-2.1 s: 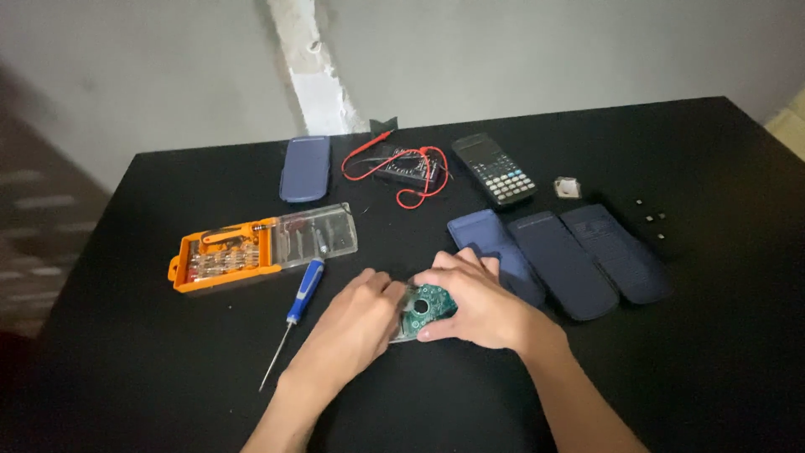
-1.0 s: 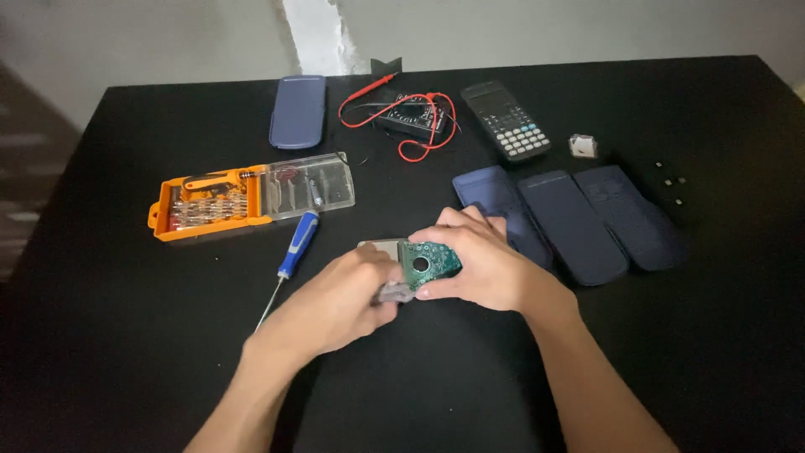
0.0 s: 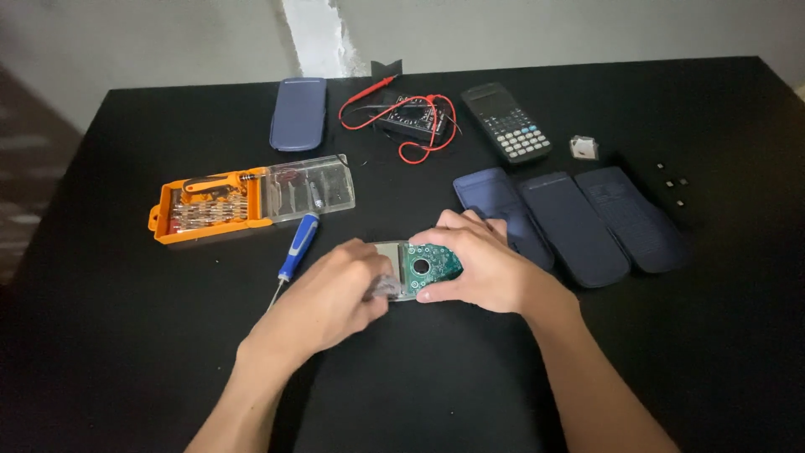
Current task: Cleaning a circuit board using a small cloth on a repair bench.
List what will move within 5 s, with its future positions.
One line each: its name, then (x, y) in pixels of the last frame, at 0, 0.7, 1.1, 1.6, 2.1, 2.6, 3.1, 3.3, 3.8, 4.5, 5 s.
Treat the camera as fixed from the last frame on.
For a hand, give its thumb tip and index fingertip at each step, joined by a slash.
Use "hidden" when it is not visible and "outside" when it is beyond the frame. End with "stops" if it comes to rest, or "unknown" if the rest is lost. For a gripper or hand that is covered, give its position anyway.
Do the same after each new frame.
small grey cloth: (385, 286) (403, 272) (401, 261) (404, 267) (406, 263) (411, 258) (410, 252) (409, 277) (410, 257) (406, 287) (408, 269)
left hand: (379, 305)/(384, 291) (396, 289)/(403, 271) (393, 277)/(398, 256) (397, 284)/(400, 263) (403, 281)/(402, 260) (406, 269)/(408, 254) (404, 263)/(403, 249) (404, 290)/(403, 279) (405, 270)/(402, 257) (407, 300)/(407, 284) (406, 283)/(406, 264)

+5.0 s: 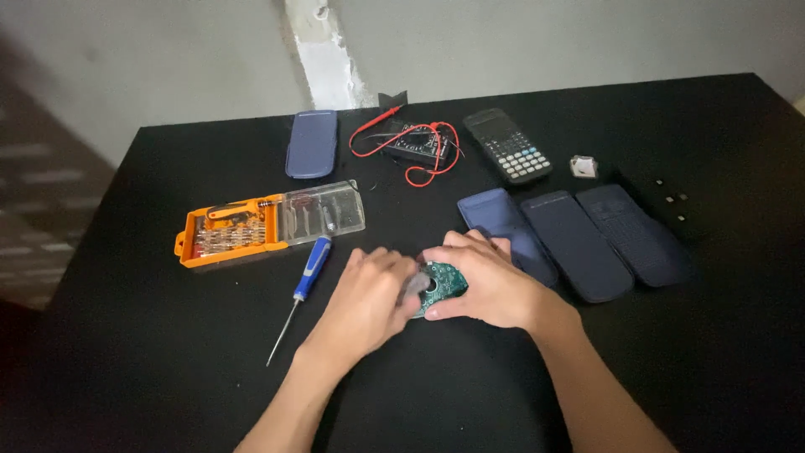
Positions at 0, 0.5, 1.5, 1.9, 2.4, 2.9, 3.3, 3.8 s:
small grey cloth: (415, 286) (416, 283) (392, 308) (400, 283) (405, 277) (268, 231) (311, 236) (358, 267)
left hand: (413, 299)/(413, 281) (417, 296)/(415, 279) (402, 326)/(396, 311) (397, 298)/(400, 280) (403, 292)/(403, 275) (289, 235)/(283, 219) (336, 245)/(328, 221) (361, 276)/(375, 244)
right hand: (428, 316)/(427, 266) (427, 314)/(426, 265) (428, 313)/(421, 258) (428, 315)/(421, 260) (428, 315)/(420, 259) (427, 316)/(422, 259) (424, 316)/(418, 258) (452, 323)/(440, 253)

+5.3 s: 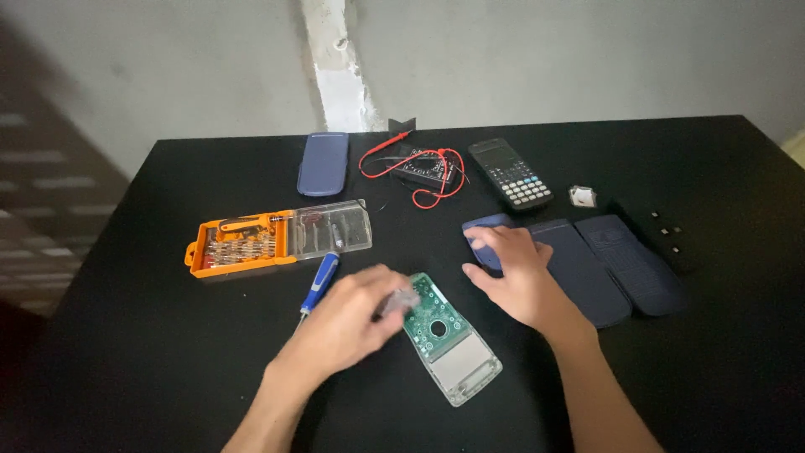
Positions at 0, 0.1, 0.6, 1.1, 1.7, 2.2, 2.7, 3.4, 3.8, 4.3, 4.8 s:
opened calculator with green circuit board: (443, 337) (443, 337) (443, 337) (443, 337) (452, 349) (453, 350) (431, 311) (431, 311) (431, 311) (428, 311) (424, 306)
small grey cloth: (400, 301) (390, 289) (429, 322) (420, 299) (411, 305) (428, 329) (404, 300) (411, 299) (407, 293) (396, 281) (385, 273)
left hand: (404, 316)/(412, 302) (392, 296)/(397, 286) (435, 328)/(437, 319) (417, 306)/(420, 300) (412, 311)/(419, 302) (443, 398)/(442, 330) (418, 324)/(415, 289) (433, 322)/(426, 263) (419, 290)/(428, 273) (407, 285)/(410, 269) (380, 288)/(394, 266)
right hand: (469, 272)/(467, 237) (465, 270)/(463, 246) (453, 270)/(453, 251) (454, 270)/(454, 248) (454, 270)/(453, 250) (453, 268)/(452, 251) (451, 264)/(448, 248) (431, 297)/(422, 284) (424, 302)/(422, 282) (424, 330)/(420, 282) (443, 341)/(430, 286)

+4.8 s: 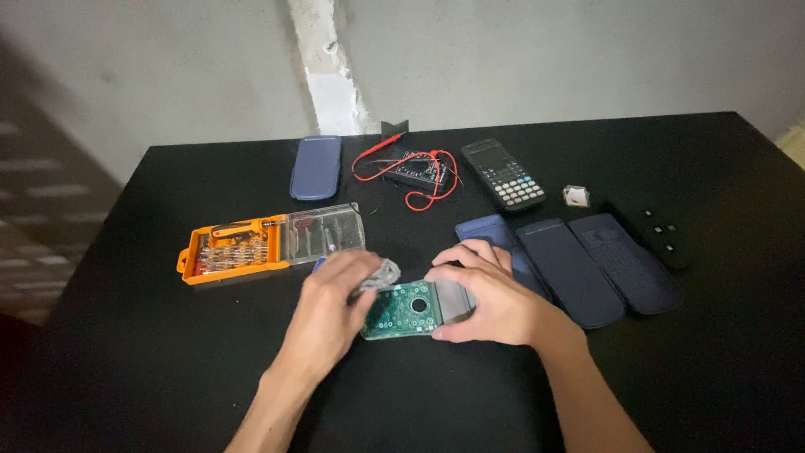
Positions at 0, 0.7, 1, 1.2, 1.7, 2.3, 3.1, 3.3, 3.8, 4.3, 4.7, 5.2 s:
small grey cloth: (379, 276) (413, 321) (411, 310) (407, 311) (418, 313) (404, 309) (404, 309) (404, 309) (412, 318) (422, 316) (422, 300) (405, 321)
left hand: (373, 291)/(386, 269) (408, 339)/(420, 325) (400, 322)/(415, 302) (399, 327)/(411, 317) (426, 330)/(421, 311) (165, 408)/(206, 369) (307, 385)/(319, 362) (332, 352)/(344, 329) (397, 326)/(408, 314) (414, 324)/(414, 310) (407, 307)/(406, 304) (391, 324)/(384, 322)

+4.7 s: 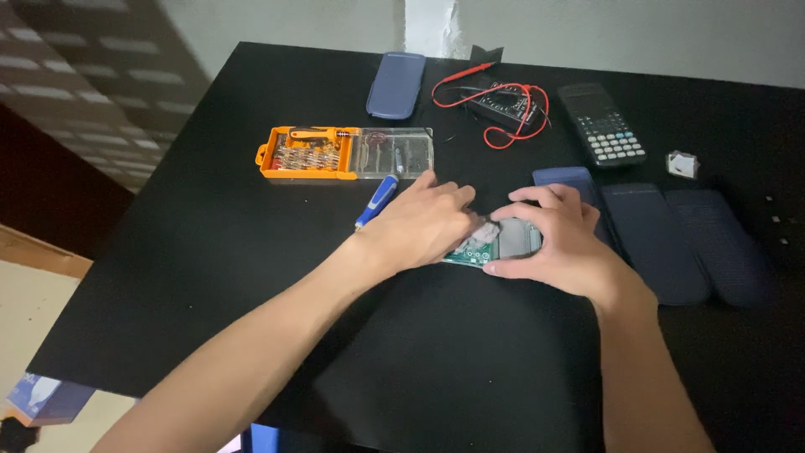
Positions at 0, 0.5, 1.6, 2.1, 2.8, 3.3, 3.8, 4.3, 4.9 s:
small grey cloth: (479, 234) (458, 250) (465, 231) (458, 256) (465, 228) (449, 229) (471, 234) (479, 234) (460, 217)
left hand: (464, 235)/(463, 232) (446, 247)/(438, 245) (449, 228)/(452, 223) (449, 252)/(444, 250) (458, 240)/(450, 235) (444, 226)/(447, 228) (467, 241)/(456, 239) (474, 237)/(467, 233) (454, 219)/(451, 219)

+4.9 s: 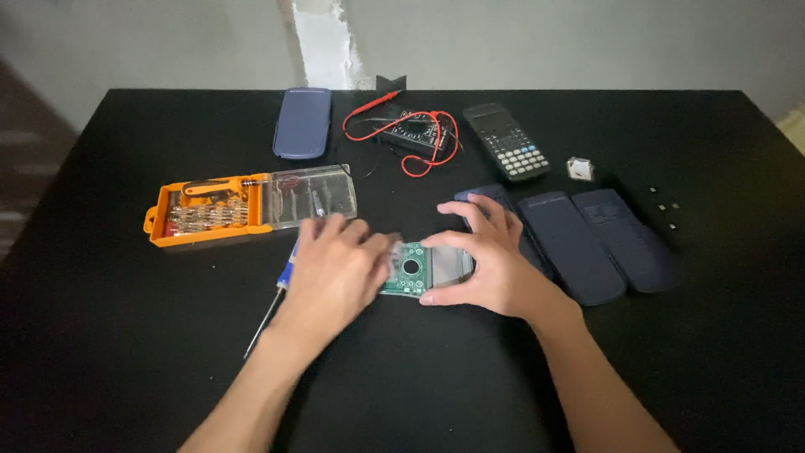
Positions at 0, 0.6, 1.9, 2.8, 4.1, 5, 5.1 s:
small grey cloth: (392, 255) (380, 244) (437, 273) (423, 261) (272, 265) stops
left hand: (385, 262)/(383, 260) (381, 258)/(375, 254) (427, 284)/(417, 293) (414, 275)/(416, 272) (378, 315)/(371, 250) (382, 318)/(372, 259) (381, 318)/(371, 260)
right hand: (424, 303)/(426, 250) (426, 299)/(426, 249) (451, 306)/(450, 248) (450, 305)/(450, 247) (459, 314)/(446, 257) stops

